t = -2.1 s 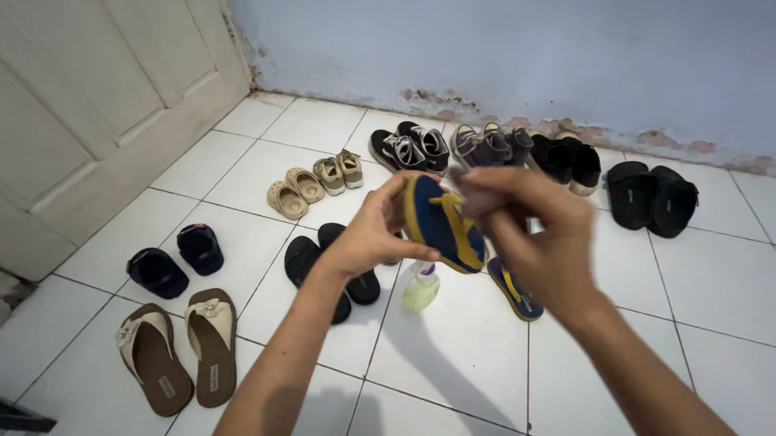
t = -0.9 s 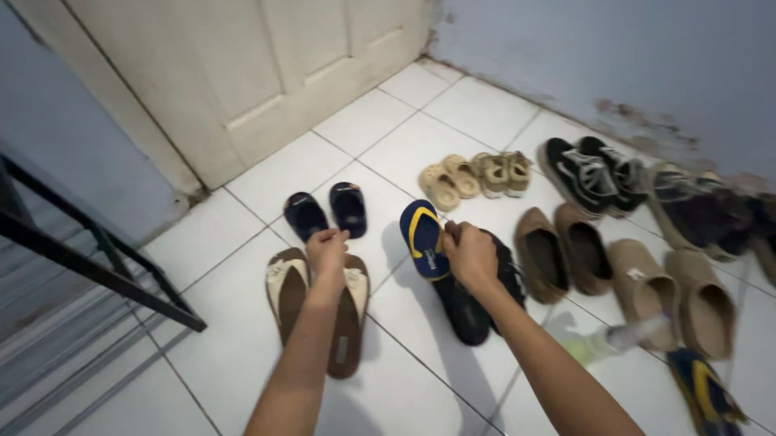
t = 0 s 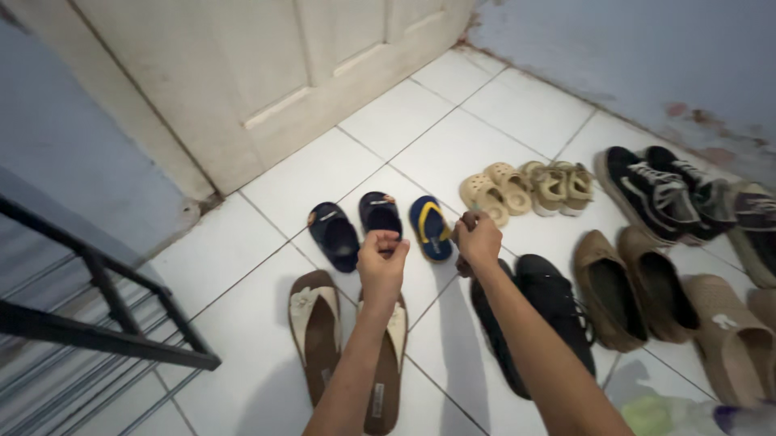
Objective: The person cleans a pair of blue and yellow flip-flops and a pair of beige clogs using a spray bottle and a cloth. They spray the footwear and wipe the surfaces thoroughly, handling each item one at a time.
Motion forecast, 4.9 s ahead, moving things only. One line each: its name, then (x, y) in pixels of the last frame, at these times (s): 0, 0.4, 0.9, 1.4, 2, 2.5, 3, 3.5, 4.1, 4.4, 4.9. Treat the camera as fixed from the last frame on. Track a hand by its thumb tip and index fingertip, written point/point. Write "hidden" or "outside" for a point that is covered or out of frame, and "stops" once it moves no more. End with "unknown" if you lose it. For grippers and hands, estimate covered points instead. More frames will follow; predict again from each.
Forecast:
small brown cloth: (467, 237) (630, 213) outside outside outside outside outside outside outside outside outside
left hand: (406, 239)/(397, 237) (560, 271)/(546, 254) outside outside outside outside outside outside outside outside outside
right hand: (459, 220)/(467, 217) (633, 202)/(638, 193) outside outside outside outside outside outside outside outside outside

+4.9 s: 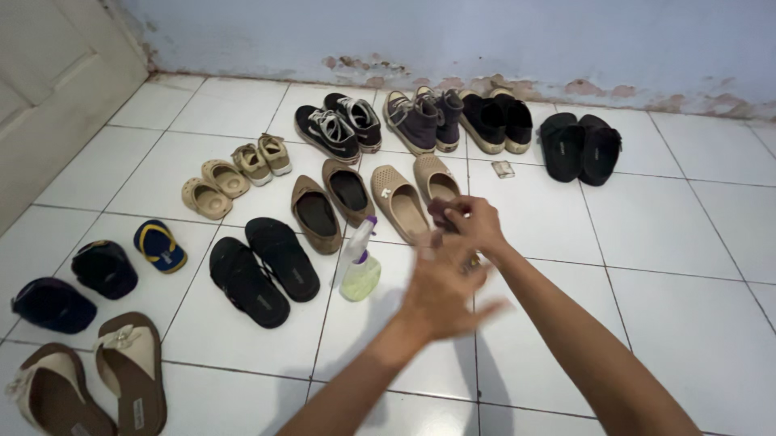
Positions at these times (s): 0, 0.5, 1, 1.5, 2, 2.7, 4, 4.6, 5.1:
blue and yellow flip-flop: (470, 259) (470, 259) (470, 259) (470, 259) (470, 259) (470, 259) (455, 289) (454, 289) (446, 294)
spray bottle with purple nozzle: (360, 264) (359, 256) (372, 295) (389, 294) (391, 274) (367, 267) (367, 275) stops
small brown cloth: (446, 213) (443, 253) (460, 260) (449, 257) (461, 259) (472, 250) (492, 285) (474, 274) (473, 298)
left hand: (506, 302)/(494, 260) (380, 276)/(348, 248) (390, 259)/(385, 244) (425, 268)/(417, 268) (415, 263)/(409, 248) (391, 253)/(370, 237) (436, 309)/(451, 291) (442, 312)/(444, 289) (432, 306)/(439, 285)
right hand: (448, 212)/(446, 210) (469, 236)/(448, 231) (471, 248)/(458, 243) (472, 247)/(455, 232) (482, 245)/(466, 240) (476, 249)/(478, 241) (502, 275)/(501, 275) (479, 261)/(478, 262) (475, 318)/(471, 308)

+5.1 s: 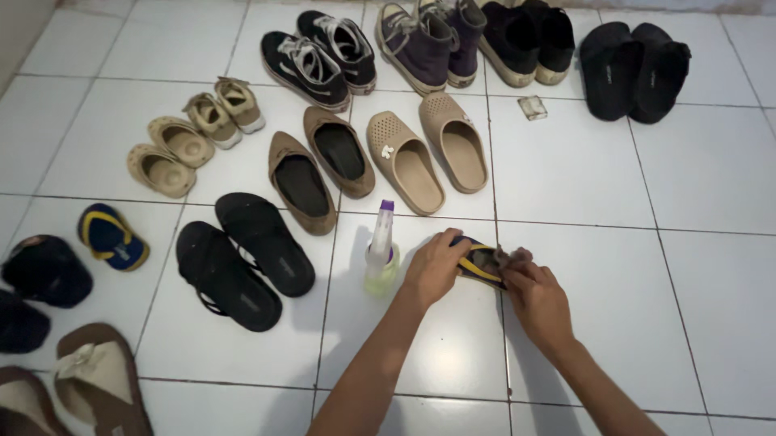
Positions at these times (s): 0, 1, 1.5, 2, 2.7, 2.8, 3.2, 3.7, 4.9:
small brown cloth: (507, 260) (482, 244) (486, 253) (507, 260) (480, 257) (484, 261) (543, 254) (497, 252) (501, 255)
left hand: (458, 269)/(467, 246) (463, 275)/(469, 234) (461, 273)/(470, 236) (460, 276)/(466, 242) (456, 275)/(463, 243) (455, 275)/(463, 243) (448, 272)/(480, 246) (450, 271)/(477, 255) (453, 273)/(458, 228)
right hand: (509, 282)/(504, 272) (480, 262)/(474, 248) (485, 260)/(482, 255) (506, 263)/(502, 258) (475, 260)/(470, 252) (475, 264)/(468, 255) (548, 243)/(548, 237) (500, 251)/(499, 247) (505, 257)/(503, 251)

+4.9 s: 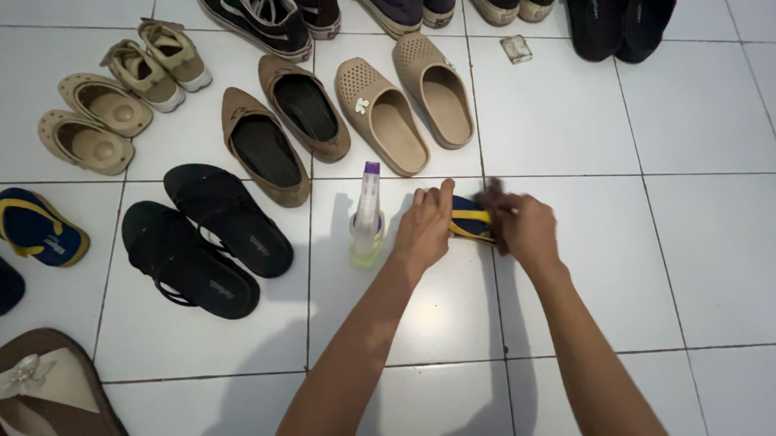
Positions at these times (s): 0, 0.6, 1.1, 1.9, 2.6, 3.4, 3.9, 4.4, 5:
blue and yellow flip-flop: (467, 219) (467, 215) (472, 212) (477, 198) (479, 199) (475, 197) (467, 201) (462, 208) (459, 208)
small brown cloth: (495, 211) (498, 213) (521, 224) (498, 209) (526, 207) (488, 208) (469, 267) (506, 224) (497, 238)
left hand: (446, 233)/(449, 185) (452, 233)/(449, 181) (449, 231)/(448, 207) (471, 215)/(453, 211) (467, 219)/(449, 210) (470, 219)/(452, 215) (444, 240)/(447, 224) (448, 209)/(471, 184) (449, 230)/(456, 187)
right hand: (500, 212)/(497, 206) (507, 228)/(492, 221) (526, 219)/(524, 212) (507, 202)/(512, 200) (532, 206)/(538, 199) (496, 210)/(500, 200) (485, 251)/(480, 247) (514, 211)/(514, 202) (501, 227)/(498, 221)

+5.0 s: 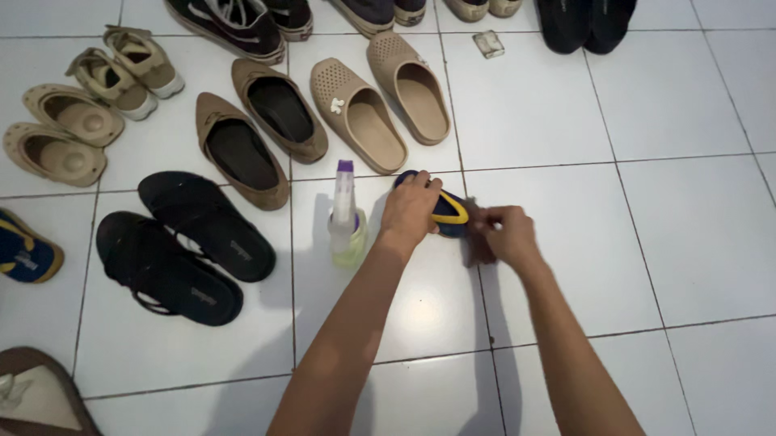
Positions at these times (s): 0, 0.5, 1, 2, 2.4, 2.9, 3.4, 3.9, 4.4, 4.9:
blue and yellow flip-flop: (440, 207) (438, 208) (451, 204) (450, 197) (455, 205) (449, 209) (409, 262) stops
spray bottle with purple nozzle: (347, 220) (347, 220) (347, 220) (347, 220) (347, 220) (347, 220) (347, 220) (324, 220) (356, 285) (349, 284)
small brown cloth: (479, 235) (461, 198) (492, 198) (451, 223) (501, 194) (508, 179) (436, 190) (417, 182) (425, 177) (426, 176)
left hand: (431, 230)/(435, 187) (432, 230)/(433, 190) (446, 212)/(433, 200) (440, 202)/(428, 201) (426, 215)/(440, 184) (426, 224)/(427, 175) (375, 251)/(318, 246) (347, 198)/(335, 166) (387, 221)/(379, 209) (385, 225)/(379, 206)
right hand: (482, 224)/(480, 218) (467, 209)/(468, 201) (499, 193)/(501, 186) (455, 217)/(459, 214) (505, 192)/(509, 187) (527, 169)/(522, 171) (461, 166)/(446, 165) (445, 168)/(416, 149) (446, 170)/(419, 155) (447, 169)/(424, 157)

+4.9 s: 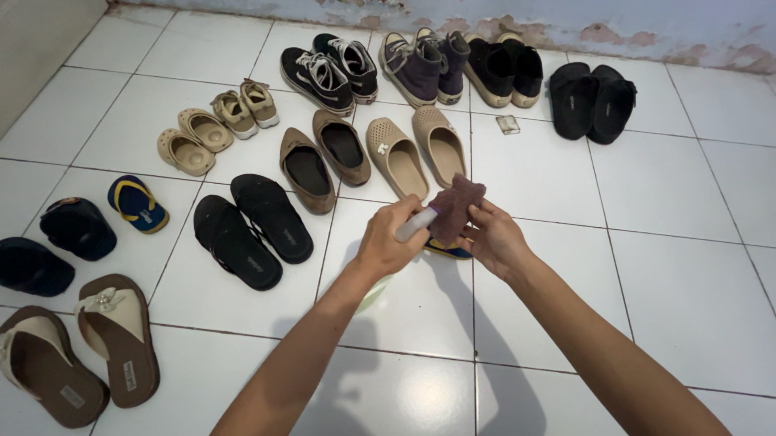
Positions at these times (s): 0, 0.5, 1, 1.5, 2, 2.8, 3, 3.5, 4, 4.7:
blue and yellow flip-flop: (445, 247) (445, 247) (447, 235) (462, 247) (533, 250) (465, 208) (477, 212) (468, 191) (454, 164) (452, 162)
spray bottle with purple nozzle: (395, 252) (385, 224) (387, 217) (388, 210) stops
small brown cloth: (456, 208) (489, 224) (471, 224) (471, 224) (504, 189) (513, 185) (476, 180) (472, 177) (458, 176) (449, 183)
left hand: (423, 228)/(420, 215) (396, 209)/(392, 180) (393, 210)/(388, 178) (395, 209)/(372, 178) (473, 212)/(459, 191) (441, 207)/(434, 161) (455, 209)/(445, 159) (452, 184)/(437, 137) (438, 163)/(421, 122) (437, 163)/(419, 118)
right hand: (472, 204)/(456, 195) (509, 217)/(498, 208) (479, 225)/(479, 223) (480, 239)/(478, 217) (509, 196)/(514, 181) (546, 185)/(528, 167) (473, 198)/(480, 189) (472, 193)/(474, 184) (465, 191)/(464, 173) (462, 204)/(456, 186)

